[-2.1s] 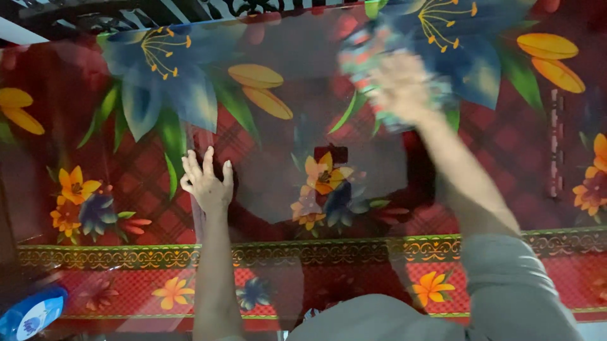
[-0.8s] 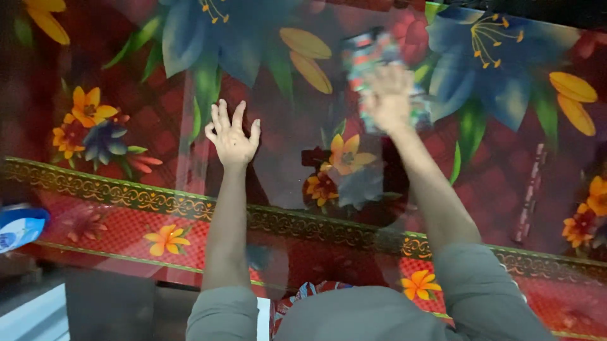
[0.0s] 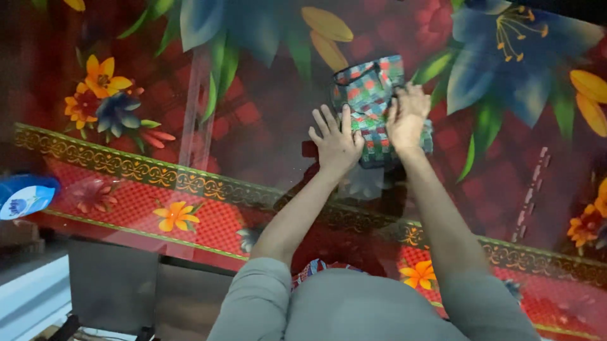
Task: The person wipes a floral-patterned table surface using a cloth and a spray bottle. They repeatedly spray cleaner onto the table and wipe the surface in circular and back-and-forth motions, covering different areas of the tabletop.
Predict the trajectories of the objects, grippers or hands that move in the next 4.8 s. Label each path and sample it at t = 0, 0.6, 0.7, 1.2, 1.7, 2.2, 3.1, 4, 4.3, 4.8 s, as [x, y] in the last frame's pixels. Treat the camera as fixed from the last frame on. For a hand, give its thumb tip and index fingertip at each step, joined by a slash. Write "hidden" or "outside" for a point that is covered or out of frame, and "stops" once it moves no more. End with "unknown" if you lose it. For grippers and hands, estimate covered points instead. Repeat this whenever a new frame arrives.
checkered cloth: [377, 109] [380, 126] [360, 151] [321, 123] [295, 87] [298, 185] [274, 144] [317, 197] [338, 149] [347, 128]
left hand: [357, 133]/[344, 107] [348, 153]/[347, 128] [338, 174]/[333, 150] [336, 127]/[321, 101] [306, 84]/[288, 63] [310, 188]/[292, 168] [289, 142]/[279, 126] [321, 209]/[318, 190] [343, 155]/[344, 139] [351, 134]/[351, 118]
right hand: [392, 99]/[395, 89] [389, 120]/[401, 102] [368, 145]/[378, 126] [396, 125]/[399, 114] [396, 131]/[399, 121] [345, 133]/[355, 118] [285, 121]/[283, 109] [322, 198]/[315, 184] [344, 147]/[341, 132] [351, 126]/[350, 110]

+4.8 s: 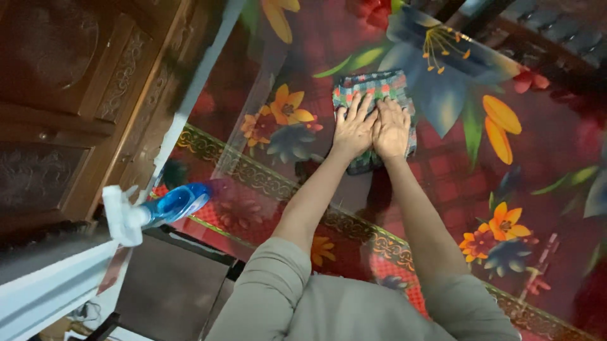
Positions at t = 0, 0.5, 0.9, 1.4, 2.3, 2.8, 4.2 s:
checkered cloth: [374, 118] [337, 175] [333, 112] [334, 79] [437, 221] [460, 190] [439, 266]
blue spray bottle: [166, 207] [166, 207] [166, 207] [166, 207] [177, 212] [445, 242] [498, 266]
left hand: [377, 125]/[378, 109] [338, 183]/[340, 167] [335, 117]/[335, 102] [325, 105]/[324, 87] [187, 193]/[152, 177] [428, 221]/[434, 187] [470, 270]/[485, 249]
right hand: [378, 117]/[378, 101] [338, 176]/[337, 158] [336, 109]/[332, 94] [327, 79]/[333, 59] [423, 225]/[439, 207] [449, 187]/[470, 178] [427, 262]/[439, 253]

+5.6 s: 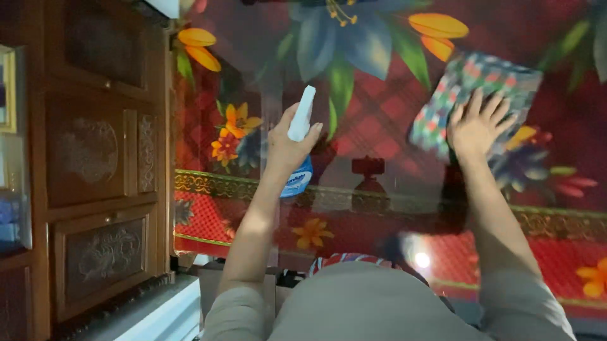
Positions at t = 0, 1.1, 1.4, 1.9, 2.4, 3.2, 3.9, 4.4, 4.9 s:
checkered cloth: [476, 104] [427, 119] [348, 70] [295, 200] [346, 106] [276, 220] [250, 132] [371, 223] [410, 206]
blue spray bottle: [298, 156] [253, 195] [207, 170] [225, 219] [191, 232] [179, 255] [191, 261] [278, 234] [428, 251]
left hand: [322, 127]/[304, 107] [256, 168]/[245, 155] [205, 145]/[183, 140] [220, 193]/[203, 185] [179, 208]/[167, 205] [170, 233]/[155, 229] [189, 242]/[165, 234] [298, 231]/[291, 205] [447, 274]/[468, 251]
right hand: [457, 105]/[476, 92] [417, 125]/[422, 106] [337, 80]/[346, 50] [297, 213]/[284, 202] [337, 107]/[344, 89] [277, 228]/[265, 215] [244, 142]/[245, 127] [361, 234]/[368, 229] [419, 239]/[400, 230]

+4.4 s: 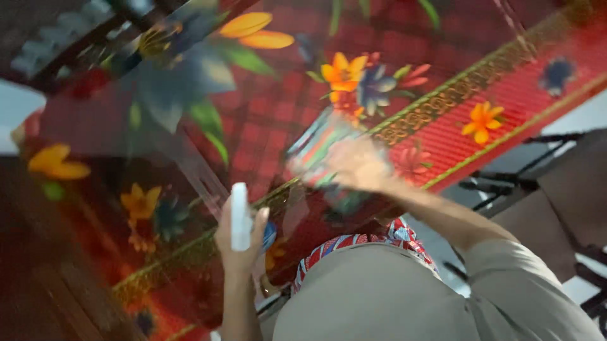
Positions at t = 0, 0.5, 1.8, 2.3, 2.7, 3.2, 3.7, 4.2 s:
checkered cloth: [337, 159] [360, 122] [428, 89] [433, 89] [465, 1] [416, 93] [409, 83] [338, 121]
blue spray bottle: [251, 224] [354, 153] [351, 134] [371, 105] [343, 108] [372, 40] outside outside
left hand: [265, 208]/[241, 191] [413, 146]/[413, 114] [414, 111]/[402, 89] [438, 71]/[425, 47] [403, 65]/[383, 51] outside outside [362, 58]/[332, 43]
right hand: [336, 174]/[338, 165] [388, 142]/[367, 147] [409, 93]/[421, 78] [417, 107]/[418, 86] [439, 13]/outside [408, 113]/[403, 93] [393, 102]/[396, 78] [349, 138]/[339, 126]

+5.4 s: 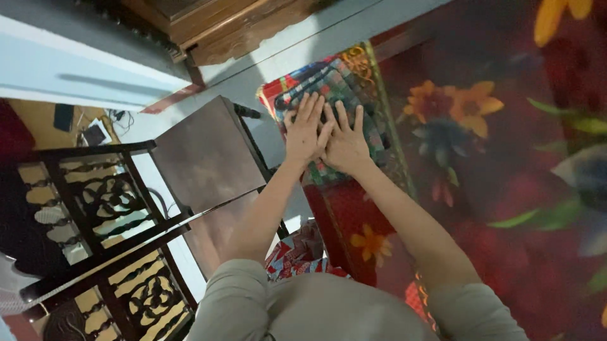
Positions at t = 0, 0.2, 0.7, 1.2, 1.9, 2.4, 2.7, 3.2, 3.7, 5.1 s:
checkered cloth: [330, 118] [317, 107] [314, 99] [336, 169] [352, 138] [333, 72] [357, 90] [406, 224] [404, 120] [431, 233]
left hand: [334, 122]/[323, 96] [314, 95]/[301, 72] [306, 87]/[293, 66] [342, 166]/[326, 140] [289, 70]/[275, 63] [287, 72]/[270, 67] [288, 71]/[270, 65] [289, 70]/[272, 66] [294, 73]/[277, 67] [296, 72]/[278, 67]
right hand: [315, 144]/[312, 116] [299, 121]/[298, 92] [294, 107]/[296, 82] [327, 185]/[326, 161] [333, 153]/[340, 128] [318, 74]/[323, 48] [343, 102]/[355, 78] [391, 229]/[406, 209] [387, 133]/[400, 101] [416, 232]/[436, 214]

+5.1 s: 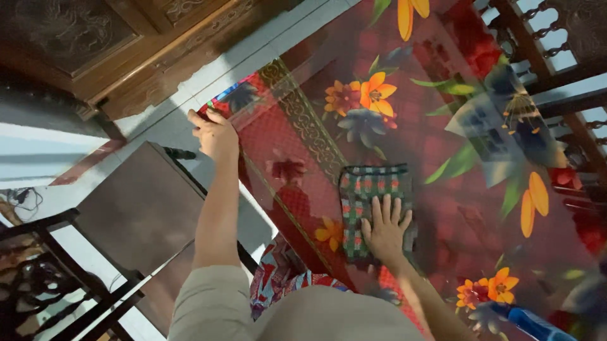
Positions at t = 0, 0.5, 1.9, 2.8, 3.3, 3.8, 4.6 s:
checkered cloth: [376, 212] [338, 77] [403, 194] [374, 17] [363, 105] [385, 55] hidden
left hand: [208, 110]/[189, 111] [208, 105]/[193, 103] [209, 104]/[191, 104] [214, 98]/[199, 99] [295, 109]/[274, 90] [396, 83]/[392, 51] unknown
right hand: [364, 216]/[373, 194] [325, 90]/[330, 61] [386, 197]/[400, 176] [356, 14]/outside [351, 107]/[360, 91] [440, 140]/[455, 130] [428, 150]/[440, 145]

